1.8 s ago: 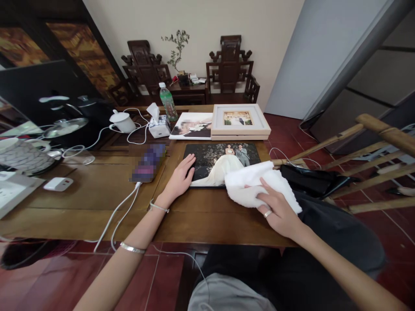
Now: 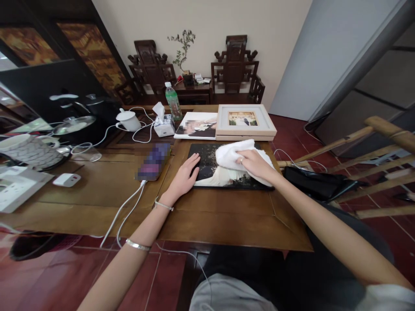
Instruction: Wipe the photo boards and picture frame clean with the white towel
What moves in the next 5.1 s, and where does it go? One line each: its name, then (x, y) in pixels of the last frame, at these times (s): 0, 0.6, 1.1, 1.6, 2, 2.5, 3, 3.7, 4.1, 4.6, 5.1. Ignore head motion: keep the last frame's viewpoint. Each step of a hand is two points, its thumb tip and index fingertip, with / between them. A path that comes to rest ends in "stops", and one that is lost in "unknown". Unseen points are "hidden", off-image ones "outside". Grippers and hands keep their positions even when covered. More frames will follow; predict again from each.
white towel: (239, 156) (217, 164) (261, 169) (212, 160) (228, 134) (274, 176) (275, 187) (301, 154) (263, 169) (259, 169) (260, 180)
dark wedding photo board with white back and stand: (228, 168) (228, 168) (228, 168) (228, 168) (222, 157) (278, 131) (240, 159) (228, 169) (228, 168) (224, 169) (224, 169)
left hand: (199, 167)/(203, 158) (192, 161)/(192, 149) (199, 165)/(200, 155) (162, 156)/(165, 143) (176, 153)/(184, 150) (204, 167)/(212, 166) (195, 163)/(200, 161) (193, 162)/(196, 162) (197, 167)/(192, 164) (196, 169)/(187, 166) (199, 170)/(199, 158)
right hand: (239, 159)/(237, 166) (213, 189)/(202, 188) (261, 192)/(251, 191) (198, 185)/(193, 177) (222, 163)/(218, 159) (297, 138)/(325, 123) (318, 165)/(297, 154) (296, 178)/(302, 185) (262, 192)/(249, 191) (255, 193)/(245, 191) (258, 205)/(245, 202)

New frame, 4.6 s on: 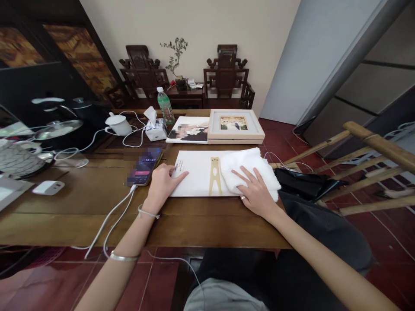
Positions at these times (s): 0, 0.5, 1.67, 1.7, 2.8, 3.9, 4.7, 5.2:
white towel: (248, 171) (250, 182) (251, 193) (251, 193) (249, 186) (228, 166) (217, 152) (219, 172)
left hand: (187, 172)/(179, 170) (191, 174)/(191, 162) stops
right hand: (245, 194)/(236, 193) (248, 206)/(236, 204) (254, 218)/(241, 219) (254, 217)/(240, 217) (249, 209)/(237, 207) (220, 182)/(209, 178) (214, 168)/(201, 163) (209, 193)/(201, 192)

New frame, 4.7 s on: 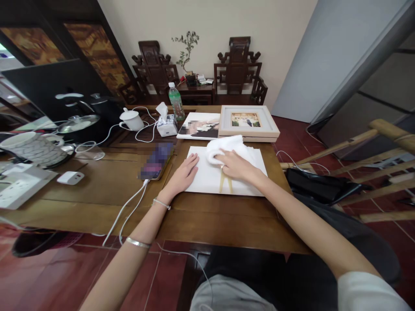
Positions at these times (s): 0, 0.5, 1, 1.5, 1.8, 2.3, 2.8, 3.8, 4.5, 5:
white towel: (230, 150) (231, 171) (230, 183) (225, 150) (220, 182) (223, 156) (208, 177) (205, 143) (266, 177) (255, 163)
left hand: (199, 168)/(201, 158) (197, 167)/(202, 158) (196, 167)/(201, 158) (195, 167)/(200, 156) (196, 168)/(200, 157) (195, 167)/(200, 157) (180, 155)/(188, 145) (198, 168)/(202, 160) stops
right hand: (225, 166)/(212, 161) (220, 192)/(212, 190) (216, 205)/(208, 202) (213, 164)/(205, 160) (200, 203)/(198, 200) (214, 173)/(204, 168) (197, 200)/(189, 198) (195, 149)/(193, 150) (269, 197)/(255, 196) (260, 176)/(248, 177)

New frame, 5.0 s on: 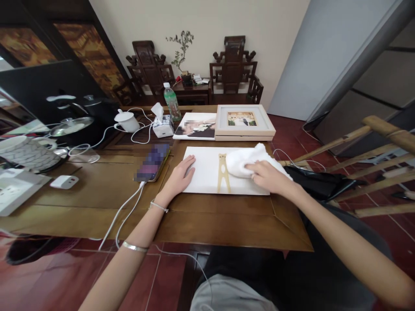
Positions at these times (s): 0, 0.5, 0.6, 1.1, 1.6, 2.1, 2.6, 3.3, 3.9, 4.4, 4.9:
white towel: (252, 162) (246, 145) (250, 154) (260, 189) (238, 147) (235, 187) (226, 162) (223, 183) (216, 152) (216, 179) (219, 174)
right hand: (256, 175)/(244, 175) (248, 154)/(239, 156) (251, 166)/(241, 168) (267, 208)/(250, 208) (236, 153)/(227, 155) (222, 212)/(212, 208) (220, 177)/(207, 175) (205, 206)/(201, 204) (208, 167)/(200, 165) (199, 200)/(195, 197) (210, 193)/(200, 192)

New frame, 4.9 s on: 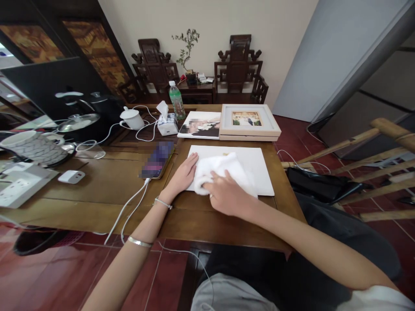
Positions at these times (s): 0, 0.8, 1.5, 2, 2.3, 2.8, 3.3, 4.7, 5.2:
white towel: (224, 174) (216, 188) (210, 144) (239, 144) (263, 155) (268, 183) (249, 144) (253, 152) (263, 193)
left hand: (197, 166)/(201, 156) (188, 156)/(196, 149) (200, 165)/(204, 162) (200, 166)/(203, 159) stops
right hand: (214, 192)/(204, 191) (207, 214)/(200, 213) (198, 154)/(193, 154) (230, 146)/(226, 151) (263, 166)/(250, 165) (270, 203)/(257, 205) (251, 150)/(243, 153) (250, 167)/(239, 165) (270, 214)/(257, 220)

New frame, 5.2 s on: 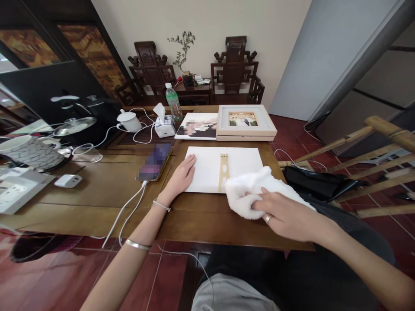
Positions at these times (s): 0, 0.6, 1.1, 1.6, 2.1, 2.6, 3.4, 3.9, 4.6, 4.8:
white towel: (259, 192) (229, 150) (233, 193) (226, 154) (225, 165) (224, 190) (217, 160) (220, 188) (214, 155) (207, 180)
left hand: (195, 167)/(199, 158) (196, 167)/(199, 158) (195, 167)/(199, 158) (195, 167)/(198, 158) (195, 167)/(199, 158) (195, 167)/(199, 158) (194, 167)/(200, 157) (194, 167)/(200, 157) (188, 157)/(192, 148) (184, 157)/(192, 148)
right hand: (266, 213)/(254, 219) (226, 166)/(211, 160) (221, 222)/(212, 217) (222, 169)/(209, 166) (217, 184)/(207, 180) (212, 215)/(204, 212) (206, 182)/(200, 176) (208, 212)/(200, 208) (200, 177)/(195, 173) (195, 205)/(190, 203)

